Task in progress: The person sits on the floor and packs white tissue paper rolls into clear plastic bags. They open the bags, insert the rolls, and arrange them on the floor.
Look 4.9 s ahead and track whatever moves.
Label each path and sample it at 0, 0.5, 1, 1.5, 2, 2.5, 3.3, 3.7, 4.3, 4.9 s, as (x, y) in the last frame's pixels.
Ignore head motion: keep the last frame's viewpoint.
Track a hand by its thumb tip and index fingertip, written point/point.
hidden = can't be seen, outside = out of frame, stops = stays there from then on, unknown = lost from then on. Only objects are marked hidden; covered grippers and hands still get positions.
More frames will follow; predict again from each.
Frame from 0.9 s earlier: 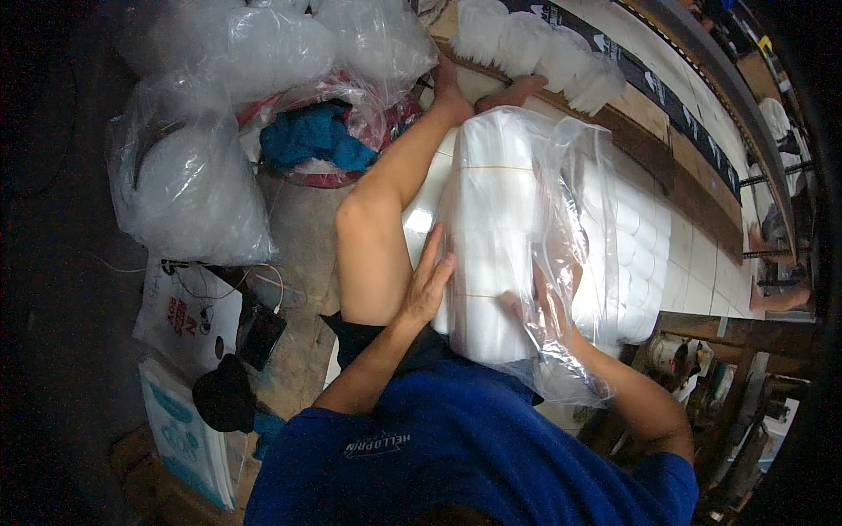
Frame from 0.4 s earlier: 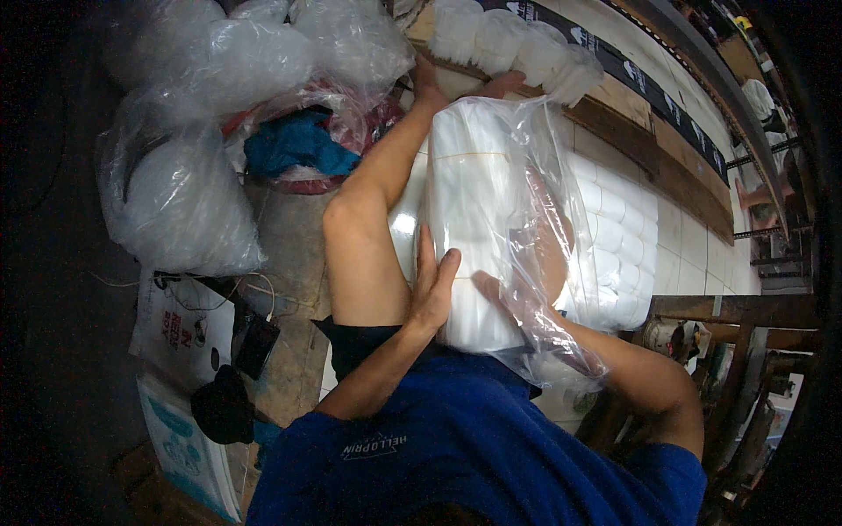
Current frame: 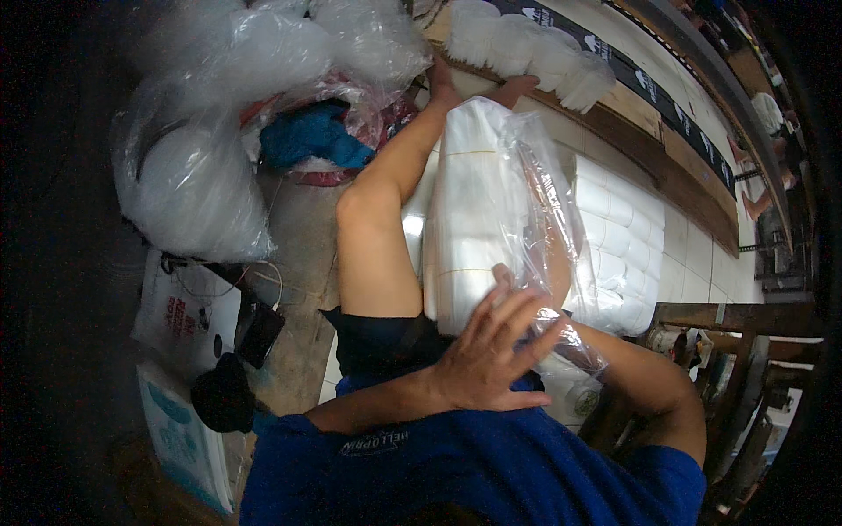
clear plastic bag of white rolls: (497, 226) (511, 227) (512, 217) (511, 229) (480, 226) (497, 240) (496, 231) (512, 221) (580, 213) (601, 168)
left hand: (545, 374)/(564, 323) (568, 367)/(595, 341) (581, 371)/(592, 348) (395, 261)/(406, 206) (413, 198)/(435, 202) (418, 209)/(435, 213) (445, 165)/(447, 162) (478, 146)/(460, 118) (542, 47)/(548, 28) (473, 28)/(481, 13)
right hand: (495, 281)/(502, 259) (510, 324)/(476, 294) (459, 308)/(443, 286) (622, 232)/(595, 225) (504, 220)/(487, 220) (531, 241)/(513, 238) (545, 206)/(531, 202) (561, 158)/(554, 147) (630, 102)/(616, 98) (651, 104)/(625, 90)

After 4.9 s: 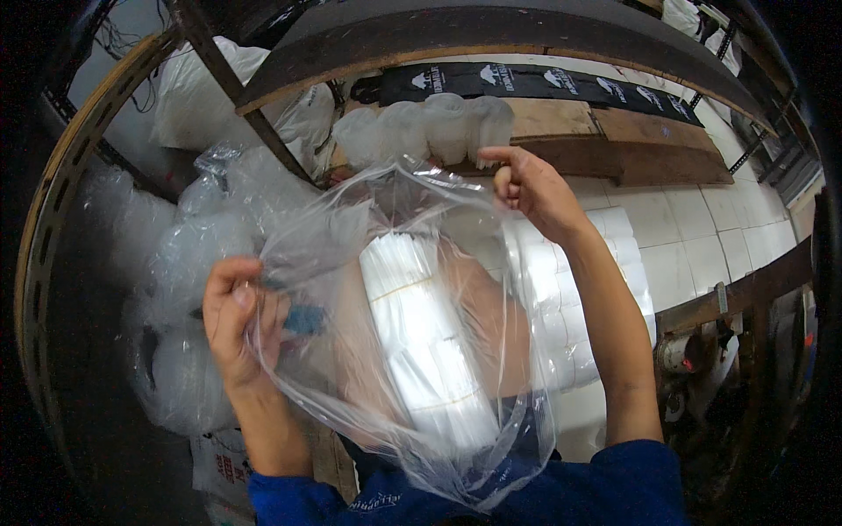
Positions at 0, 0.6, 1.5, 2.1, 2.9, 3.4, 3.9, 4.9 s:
clear plastic bag of white rolls: (414, 335) (407, 302) (408, 305) (399, 288) outside outside outside (401, 398)
white roll with rubber band: (491, 126) (491, 126) (487, 133) (503, 141) (602, 134) (243, 415) (251, 359) (397, 350)
left hand: (241, 293)/(249, 259) (242, 312)/(234, 265) (253, 307)/(241, 266) (214, 319)/(225, 262) (384, 159)/(426, 34) (233, 443)/(338, 330) (306, 423)/(300, 259) (315, 230)/(345, 233)
right hand: (513, 159)/(486, 155) (470, 123)/(500, 91) (474, 126)/(494, 99) (525, 140)/(524, 118) (688, 116)/(664, 87) (324, 37)/(319, 74) (440, 217)/(386, 189) (416, 328)/(420, 291)

